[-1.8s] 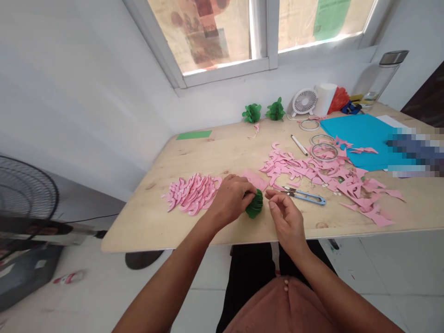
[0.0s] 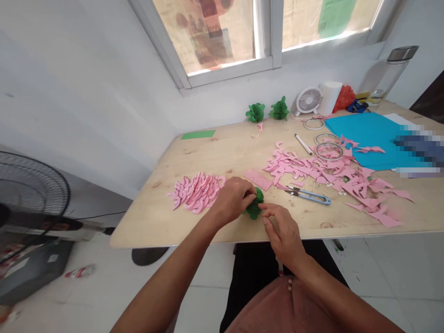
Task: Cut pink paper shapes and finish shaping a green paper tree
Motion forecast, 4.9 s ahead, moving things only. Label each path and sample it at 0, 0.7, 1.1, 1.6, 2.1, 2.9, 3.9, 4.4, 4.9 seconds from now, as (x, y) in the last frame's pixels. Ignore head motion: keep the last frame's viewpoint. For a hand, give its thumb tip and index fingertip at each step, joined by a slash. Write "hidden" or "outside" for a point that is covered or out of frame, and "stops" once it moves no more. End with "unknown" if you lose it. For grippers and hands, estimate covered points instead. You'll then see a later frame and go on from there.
right hand: (267, 219)/(262, 220) (266, 200)/(264, 203) (264, 199)/(263, 203) (262, 202)/(260, 205) (261, 201)/(259, 204) (261, 200)/(259, 203) stops

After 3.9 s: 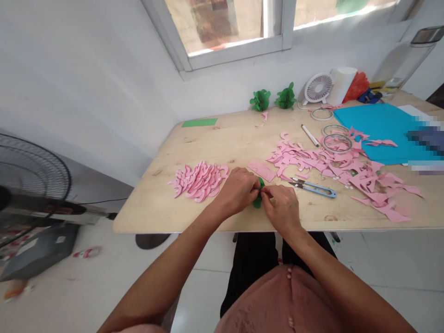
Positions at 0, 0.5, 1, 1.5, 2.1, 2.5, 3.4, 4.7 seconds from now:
green honeycomb paper tree: (258, 192) (259, 191) (259, 189) (258, 189) (256, 186) (255, 183) (252, 183) (241, 177)
left hand: (254, 192)/(256, 196) (253, 191)/(255, 195) (252, 188)/(255, 193) (251, 187)/(254, 192) (251, 184)/(253, 191) (249, 182)/(251, 188) (247, 182)/(249, 188) (231, 182)/(226, 168)
right hand: (264, 193)/(261, 195) (267, 193)/(262, 192) (267, 194)/(262, 191) (263, 194)/(261, 196) (262, 192)/(261, 197) (261, 187)/(259, 187) (257, 183)/(258, 187) (260, 177)/(260, 181)

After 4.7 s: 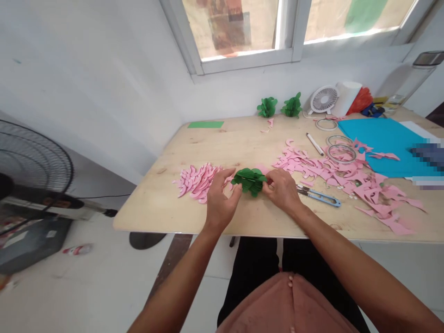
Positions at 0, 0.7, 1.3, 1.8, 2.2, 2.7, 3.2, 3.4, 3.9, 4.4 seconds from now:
green honeycomb paper tree: (249, 181) (253, 177) (255, 173) stops
left hand: (240, 185)/(235, 171) (262, 184)/(237, 165) stops

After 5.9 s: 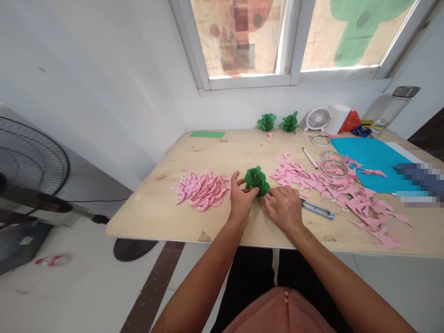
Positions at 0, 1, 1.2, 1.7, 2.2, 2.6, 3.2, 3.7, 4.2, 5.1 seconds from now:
green honeycomb paper tree: (257, 181) (258, 183) (258, 182) (259, 182) (262, 178) (266, 179) (262, 190) (264, 188) (262, 185) (261, 182)
left hand: (257, 189)/(239, 172) (257, 189)/(237, 172) (257, 190)/(237, 172) (257, 189)/(238, 172) (258, 188)/(243, 172) (257, 187)/(244, 173) (252, 195)/(244, 174) (262, 193)/(253, 174) (254, 188)/(252, 175) (253, 182)/(256, 173)
right hand: (267, 198)/(267, 198) (273, 193)/(269, 195) (272, 194)/(269, 195) (271, 194)/(269, 193) (264, 199)/(264, 201) (265, 197)/(265, 201) (280, 199)/(281, 194) (281, 202)/(280, 194) (270, 197)/(274, 178) (272, 183)/(268, 172)

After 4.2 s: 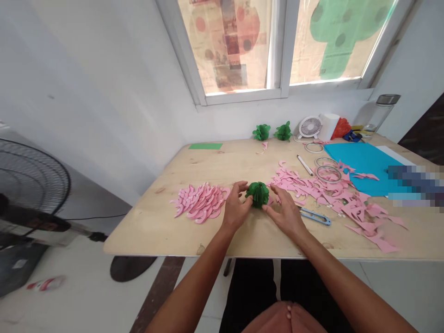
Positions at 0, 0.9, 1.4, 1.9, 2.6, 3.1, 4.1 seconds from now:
green honeycomb paper tree: (257, 194) (257, 191) (257, 190) (255, 192) (245, 201) (247, 195) (243, 163)
left hand: (250, 197)/(248, 184) (249, 192)/(252, 182) (251, 189)/(248, 189) (245, 190)/(243, 190) (237, 187)/(239, 189) (243, 181)/(245, 180) (238, 162)/(237, 164)
right hand: (266, 206)/(269, 186) (267, 192)/(264, 181) (265, 187)/(263, 183) (266, 187)/(263, 176) (255, 187)/(242, 171) (252, 179)/(241, 162) (274, 177)/(274, 167)

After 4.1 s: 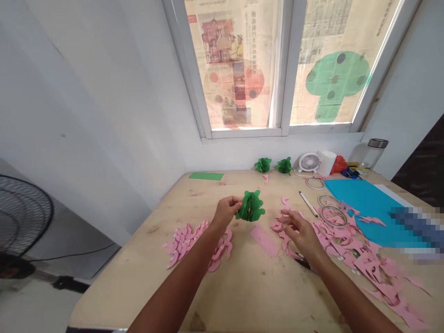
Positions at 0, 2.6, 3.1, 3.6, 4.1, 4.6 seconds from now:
green honeycomb paper tree: (250, 206) (244, 166) stops
small pink paper scrap: (266, 178) (266, 178) (264, 176) (294, 199) hidden hidden
pile of pink paper offcuts: (340, 242) (340, 242) (340, 242) (340, 242) (333, 231) (337, 235)
left hand: (244, 205)/(243, 206) (261, 176)/(259, 175) (260, 182)/(263, 181) (293, 202)/(294, 198) (280, 230)/(282, 222) (283, 238)/(285, 232)

